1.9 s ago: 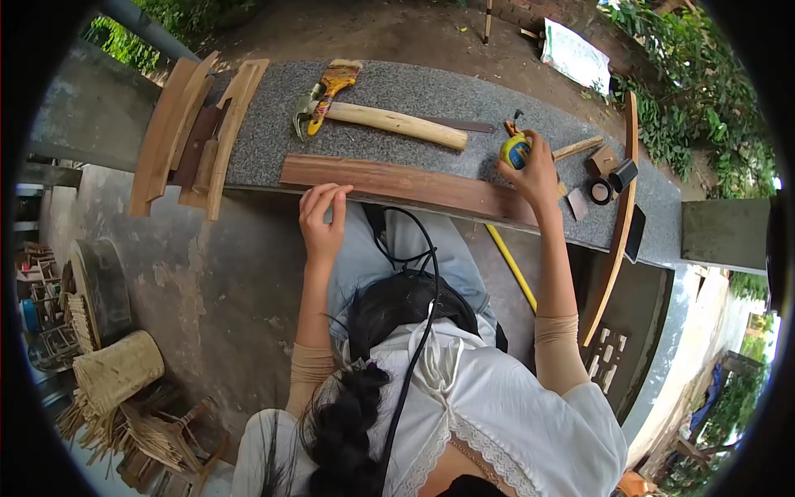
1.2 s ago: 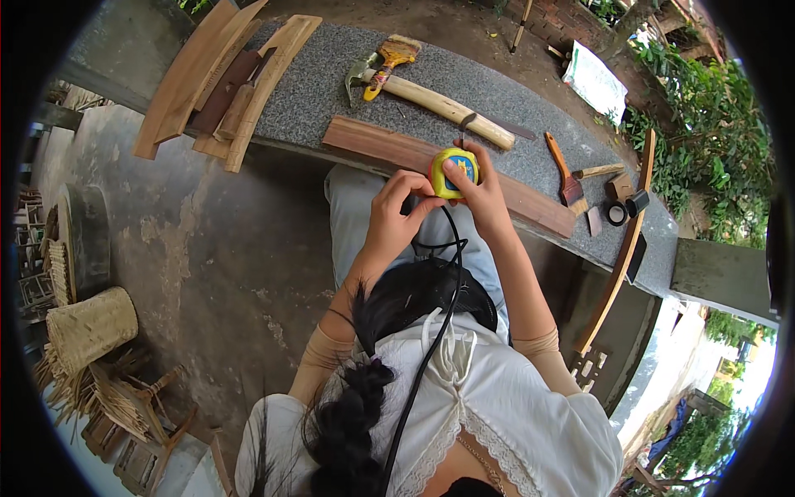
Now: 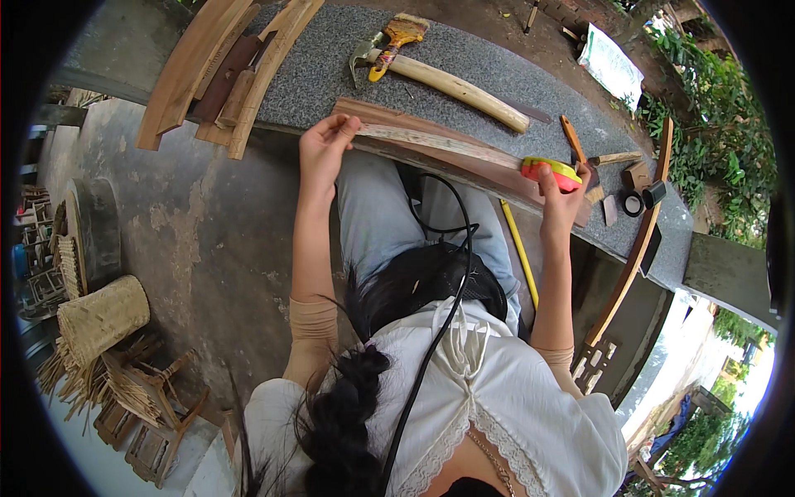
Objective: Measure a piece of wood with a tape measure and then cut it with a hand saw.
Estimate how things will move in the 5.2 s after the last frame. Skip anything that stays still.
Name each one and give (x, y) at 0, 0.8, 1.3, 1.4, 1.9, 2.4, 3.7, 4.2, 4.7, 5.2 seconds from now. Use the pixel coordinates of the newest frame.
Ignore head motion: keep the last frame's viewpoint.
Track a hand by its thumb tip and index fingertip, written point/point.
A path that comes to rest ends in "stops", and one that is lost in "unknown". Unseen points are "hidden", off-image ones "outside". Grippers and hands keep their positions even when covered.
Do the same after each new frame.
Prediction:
yellow and red tape measure: (551, 174) (610, 223) (605, 229) (606, 228) (604, 229) (606, 230) (603, 227) stops
left hand: (356, 119)/(353, 121) (321, 113)/(312, 117) (320, 112)/(310, 121) (321, 110)/(312, 120) (319, 115)/(316, 127) (322, 116)/(320, 126) (323, 113)/(318, 122) stops
right hand: (542, 166)/(567, 163) (605, 214)/(614, 219) (598, 221)/(607, 223) (600, 219)/(607, 221) stops

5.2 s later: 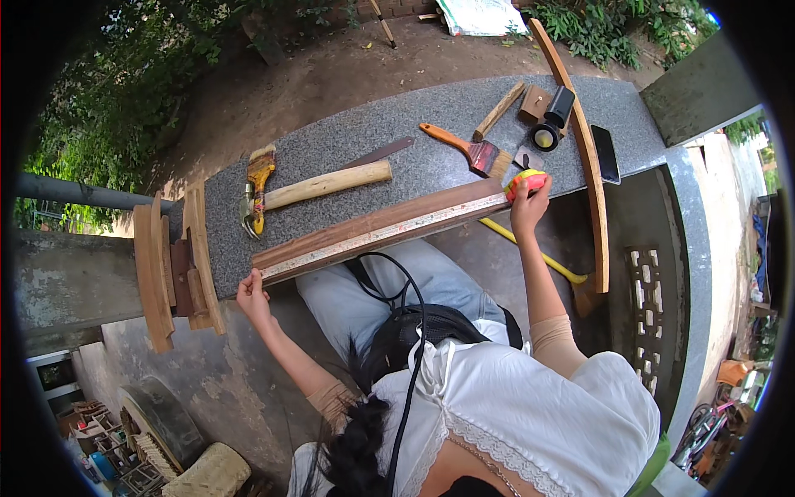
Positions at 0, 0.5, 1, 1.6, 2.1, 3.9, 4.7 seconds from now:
left hand: (254, 268)/(258, 278) (256, 271)/(259, 279) (257, 266)/(259, 273) (259, 268)/(260, 275) (259, 267)/(256, 268) (255, 263)/(255, 254) (253, 255)/(255, 256)

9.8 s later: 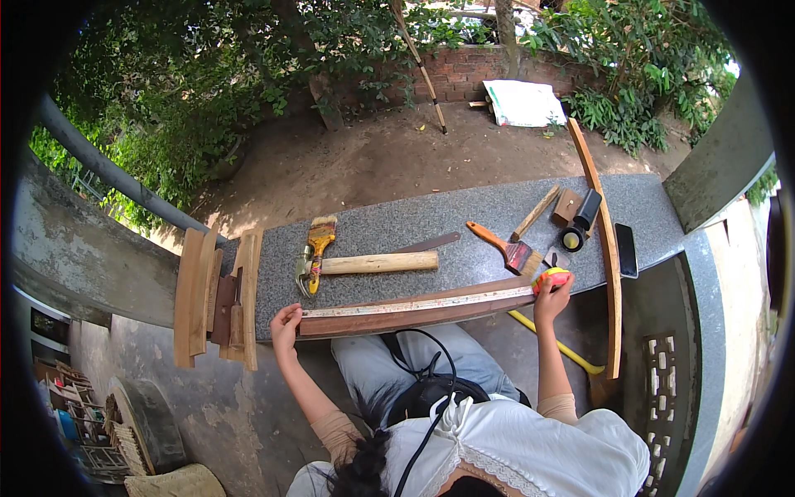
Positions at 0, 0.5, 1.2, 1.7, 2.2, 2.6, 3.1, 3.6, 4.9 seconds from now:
yellow and red tape measure: (551, 278) (552, 278) (552, 278) (551, 279) (553, 278) (552, 279) (551, 279) (551, 278) (450, 297)
right hand: (548, 274)/(567, 270) (548, 275)/(567, 271) (548, 274)/(568, 270) (548, 275)/(568, 271) (549, 274)/(566, 270) (548, 274)/(567, 271) (549, 275)/(567, 271) (548, 274)/(566, 269) (435, 305)/(462, 282)

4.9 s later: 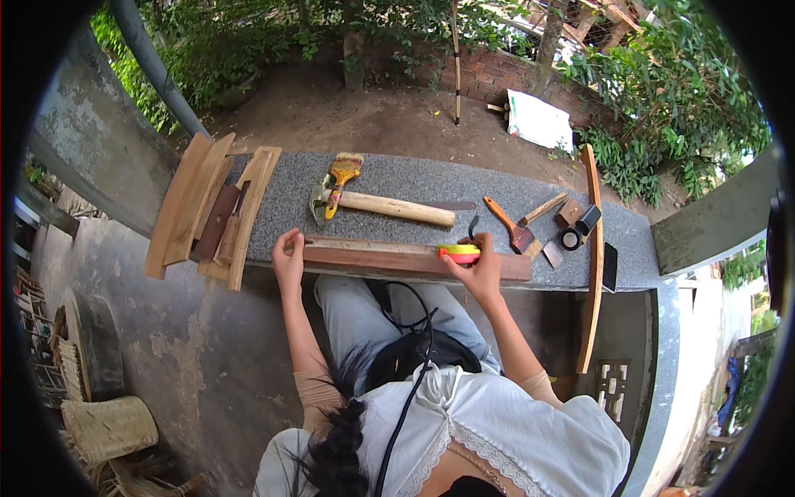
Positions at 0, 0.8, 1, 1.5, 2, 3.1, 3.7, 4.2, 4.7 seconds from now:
yellow and red tape measure: (460, 253) (378, 240) (369, 239) (370, 218) (366, 215) stops
left hand: (301, 235)/(297, 230) (375, 258)/(367, 260) (373, 260)/(364, 265) (367, 263)/(367, 270) (368, 258)/(372, 271) (368, 257)/(377, 266) (361, 260)/(371, 270) stops
right hand: (446, 256)/(474, 242) (386, 224)/(378, 217) (359, 242)/(363, 216) (359, 220)/(368, 199) (354, 214)/(361, 191) (351, 219)/(360, 195) stops

